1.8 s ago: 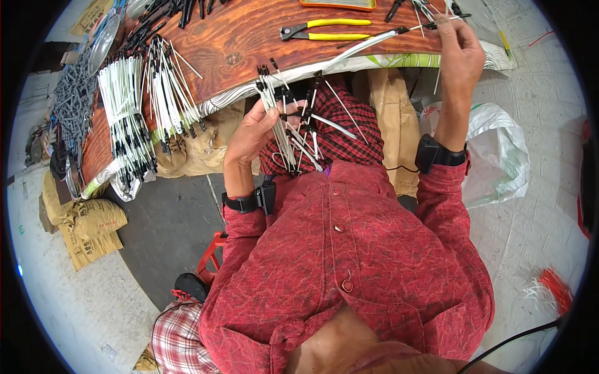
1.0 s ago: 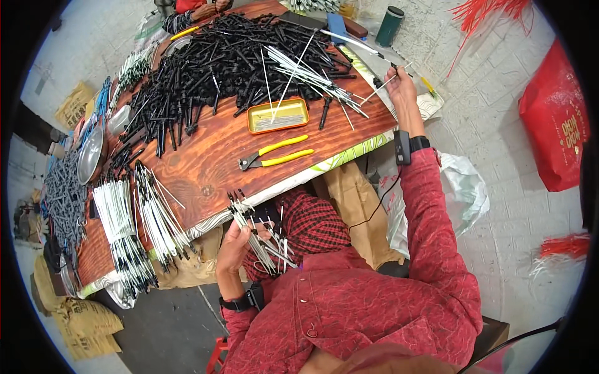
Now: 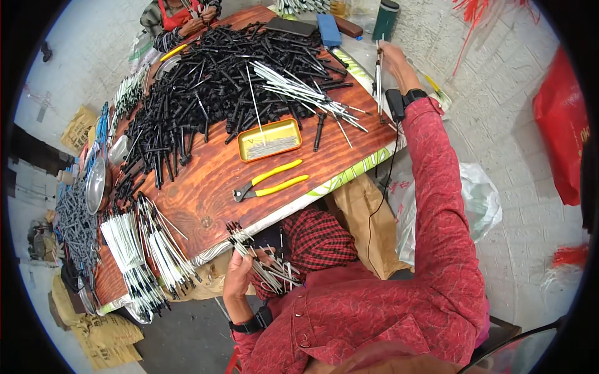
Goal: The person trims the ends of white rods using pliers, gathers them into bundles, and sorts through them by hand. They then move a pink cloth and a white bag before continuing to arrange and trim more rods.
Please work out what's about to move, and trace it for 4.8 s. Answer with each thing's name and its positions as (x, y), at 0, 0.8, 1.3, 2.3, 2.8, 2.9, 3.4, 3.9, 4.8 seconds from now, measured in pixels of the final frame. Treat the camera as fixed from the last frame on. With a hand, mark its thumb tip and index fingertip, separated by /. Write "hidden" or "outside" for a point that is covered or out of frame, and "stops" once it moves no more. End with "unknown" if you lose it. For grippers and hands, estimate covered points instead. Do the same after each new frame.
white hinged rod with black joints: (379, 82) (369, 96) (369, 96) (369, 96) (369, 96) (369, 96) (369, 96) (368, 92) (374, 86)
left hand: (248, 254)/(253, 246) (248, 251)/(253, 243) (251, 253)/(254, 243) (252, 255)/(255, 246) (252, 261)/(256, 252) (253, 266)/(257, 258) (239, 259)/(245, 251) (237, 256)/(241, 250) (236, 256)/(238, 252)
right hand: (380, 40)/(376, 43) (287, 247)/(282, 242) (264, 250)/(267, 245) (266, 244)/(270, 241) (263, 252)/(267, 250) (261, 253)/(266, 252) (334, 188)/(330, 180) (414, 141)/(415, 136) (416, 132)/(417, 129)

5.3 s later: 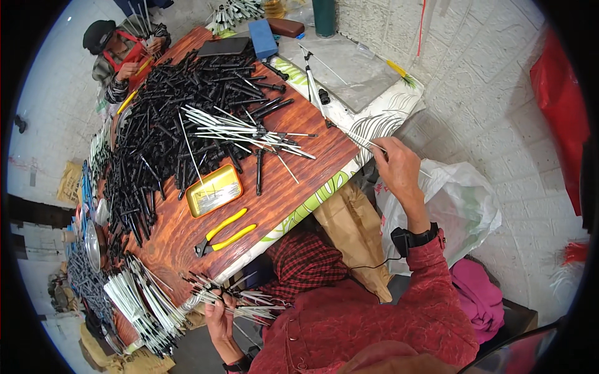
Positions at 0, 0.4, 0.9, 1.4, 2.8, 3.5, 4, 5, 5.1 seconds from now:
bundle of white rods with black tips: (232, 301) (238, 310) (232, 308) (224, 320) (225, 314) (223, 318) (225, 323) (231, 309) (229, 310)
left hand: (217, 301)/(218, 292) (216, 308)/(219, 295) (224, 304)/(229, 291) (227, 312)/(230, 298) (225, 305)/(232, 297) (218, 309)/(220, 295) (215, 312)/(227, 298) (217, 300)/(229, 289) (216, 298)/(227, 290)
right hand: (377, 148)/(378, 143) (380, 151)/(381, 144) (296, 251)/(289, 247) (210, 303)/(190, 296) (210, 295)/(200, 290) (203, 300)/(194, 296) (207, 308)/(196, 304) (226, 293)/(226, 288) (223, 295)/(226, 291)

